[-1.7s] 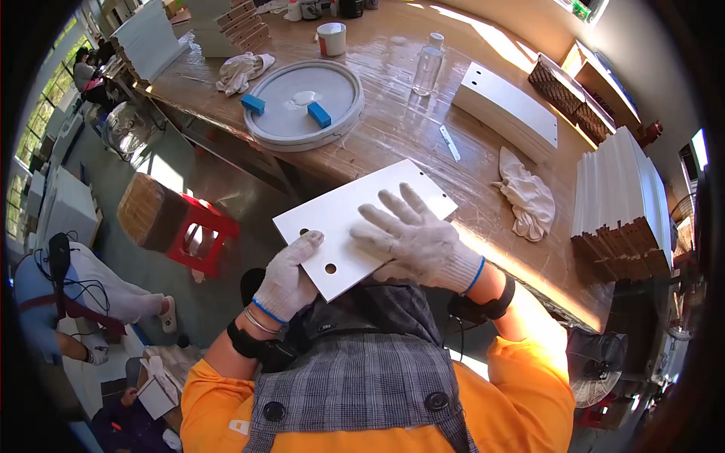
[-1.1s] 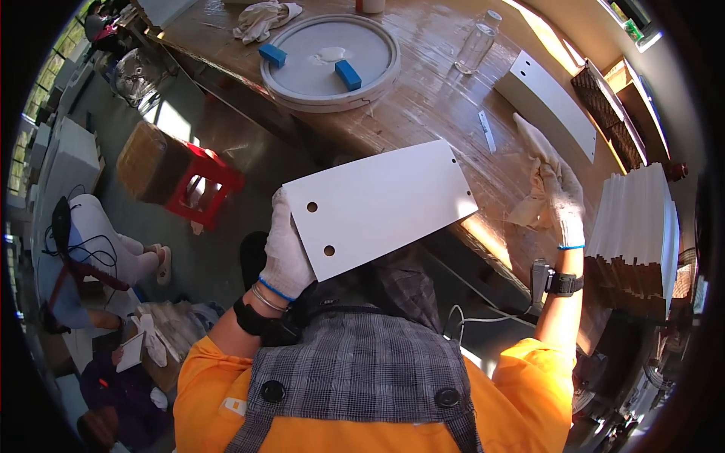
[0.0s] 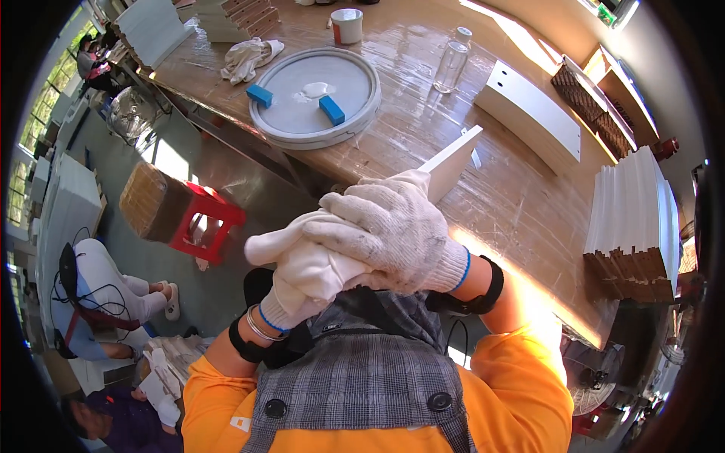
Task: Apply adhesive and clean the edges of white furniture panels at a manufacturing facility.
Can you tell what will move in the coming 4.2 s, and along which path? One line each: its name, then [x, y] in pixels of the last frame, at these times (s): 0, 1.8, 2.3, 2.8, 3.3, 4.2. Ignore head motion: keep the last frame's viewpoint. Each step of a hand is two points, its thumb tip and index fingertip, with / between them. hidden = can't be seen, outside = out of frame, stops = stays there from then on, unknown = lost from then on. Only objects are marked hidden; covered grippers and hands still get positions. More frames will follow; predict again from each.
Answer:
white furniture panel: [428, 181] [382, 237] [355, 234] [376, 216] [350, 228] [354, 233]
cream wiping cloth: [334, 243] [526, 194] stops
left hand: [362, 265]/[356, 213] [348, 241]/[360, 237] [353, 273]/[365, 254] [296, 245]/[274, 214] [297, 267]/[305, 260] [305, 266]/[316, 259]
right hand: [354, 283]/[325, 229] [500, 172]/[513, 143] [430, 237]/[404, 232] [412, 232]/[392, 221] [374, 240]/[363, 251] [334, 118]/[349, 105]

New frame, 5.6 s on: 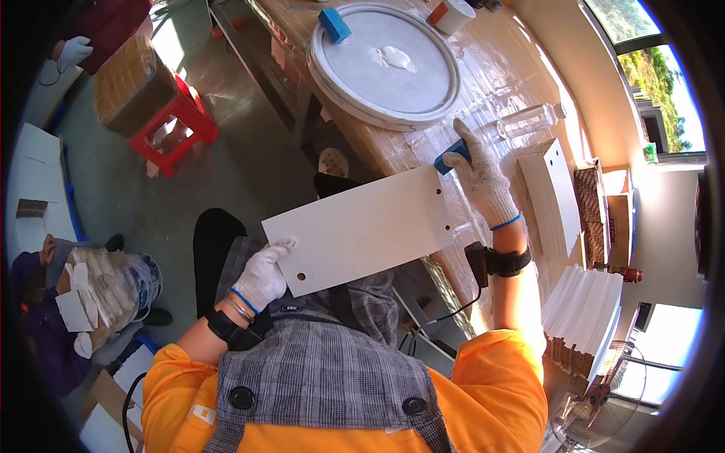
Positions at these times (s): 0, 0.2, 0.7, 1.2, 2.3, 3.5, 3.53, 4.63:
white furniture panel: [362, 229] [362, 228] [362, 229] [363, 230] [362, 227] [362, 228] [361, 227] [346, 245]
blue block: [452, 156] [455, 155] [457, 175] [459, 180] [473, 225] [457, 167] [453, 162] [423, 228]
right hand: [451, 157]/[460, 126] [455, 157]/[464, 126] [461, 171]/[466, 138] [464, 184]/[465, 150] [478, 233]/[487, 198] [459, 173]/[475, 144] [457, 168]/[471, 138] [437, 227]/[433, 198]

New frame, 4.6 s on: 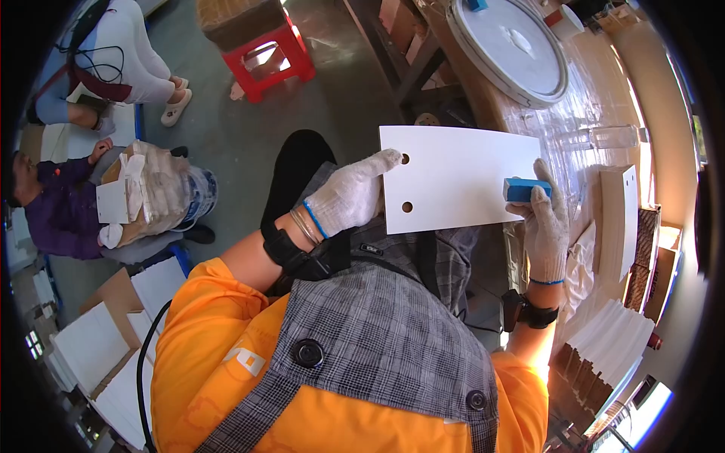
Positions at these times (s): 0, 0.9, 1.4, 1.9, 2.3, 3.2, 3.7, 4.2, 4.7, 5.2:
white furniture panel: [462, 178] [473, 187] [466, 185] [470, 182] [469, 182] [487, 186] [476, 193] stops
blue block: [526, 190] [464, 195] [587, 203] [580, 208] [580, 216] [540, 144] [452, 129] [448, 128] [459, 127] [449, 131]
left hand: [398, 154]/[420, 157] [402, 202]/[382, 125] [399, 202]/[400, 171] [405, 195]/[402, 173] [404, 192]/[410, 175] [451, 203]/[444, 173] [465, 206]/[456, 183] stops
right hand: [540, 190]/[537, 167] [501, 190]/[460, 165] [598, 213]/[584, 197] [591, 214]/[579, 198] [592, 225]/[584, 210] [544, 157]/[555, 115] [456, 149]/[447, 79] [463, 146]/[448, 93] [462, 147]/[449, 91] [456, 153]/[441, 98]

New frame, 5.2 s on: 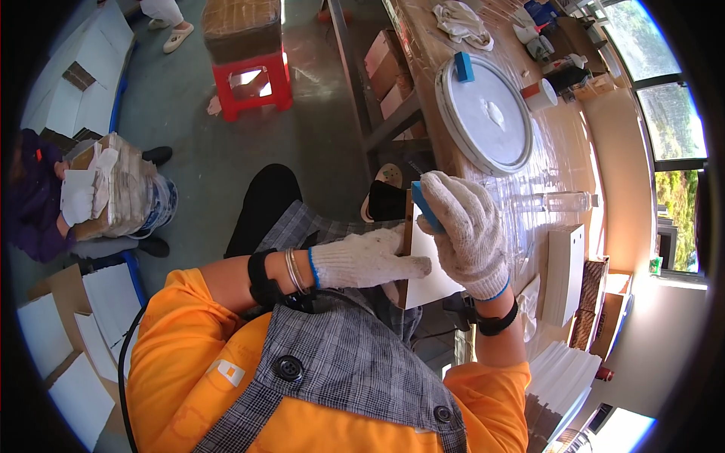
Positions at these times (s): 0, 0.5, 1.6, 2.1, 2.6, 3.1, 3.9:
white furniture panel: [435, 251] [437, 243] [529, 253] [589, 391] [572, 433] [568, 422] [570, 421]
blue block: [427, 204] [470, 175] [497, 147] stops
left hand: [429, 265]/[413, 239] [414, 261]/[409, 235] [461, 278]/[468, 273] [499, 362]/[525, 344] [475, 300]/[477, 273] [474, 303]/[474, 275] [458, 290]/[459, 267]
right hand: [428, 220]/[428, 177] [465, 189]/[481, 154] [428, 322]/[466, 281] [545, 445]/[553, 431] outside outside/[547, 452] [556, 441]/[553, 449]

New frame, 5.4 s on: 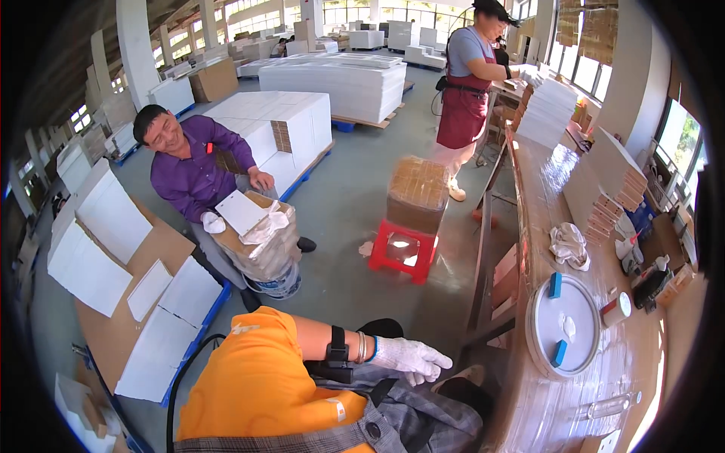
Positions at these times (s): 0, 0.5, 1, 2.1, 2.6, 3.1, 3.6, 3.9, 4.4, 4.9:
white furniture panel: hidden [541, 430] [486, 416] [481, 425] [476, 414] [483, 416] [484, 416] [509, 426] [490, 434] [496, 433]
cream wiping cloth: hidden hidden hidden [485, 402] [505, 426] [494, 436] outside [566, 432] [541, 431] [556, 424]
left hand: [434, 370]/[445, 363] [493, 383]/[500, 396] [476, 397]/[482, 398] [490, 375]/[491, 394] [494, 377]/[489, 392] [490, 380]/[483, 393] [489, 390]/[486, 396] [485, 424]/[503, 406] [461, 427]/[494, 416] [456, 425]/[492, 412]

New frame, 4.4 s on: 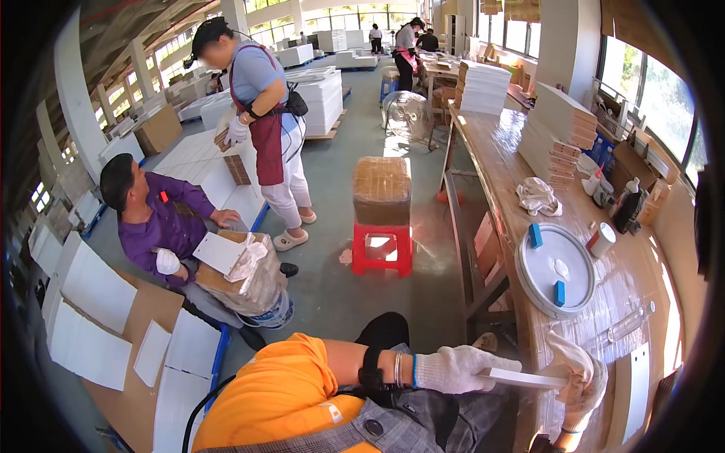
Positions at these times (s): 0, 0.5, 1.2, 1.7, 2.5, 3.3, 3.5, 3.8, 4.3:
white furniture panel: [523, 379] [529, 377] [530, 379] [529, 382] [518, 378] [499, 369] stops
cream wiping cloth: [570, 365] [581, 357] [583, 360] [584, 362] [603, 373] [556, 390] [554, 386] [544, 380] [542, 377]
left hand: [494, 384]/[520, 363] [488, 384]/[517, 361] [488, 385]/[513, 364] [487, 387]/[512, 367] [481, 396]/[505, 393] [453, 378]/[470, 336] [455, 383]/[458, 329] [457, 374]/[473, 353] [463, 376]/[474, 362]
right hand: [573, 377]/[586, 359] [596, 365]/[598, 355] [596, 361]/[596, 354] [594, 365]/[594, 360] [626, 374]/[633, 368] [560, 372]/[571, 352] [568, 363]/[574, 349] [545, 359]/[551, 358] [544, 352]/[551, 351]

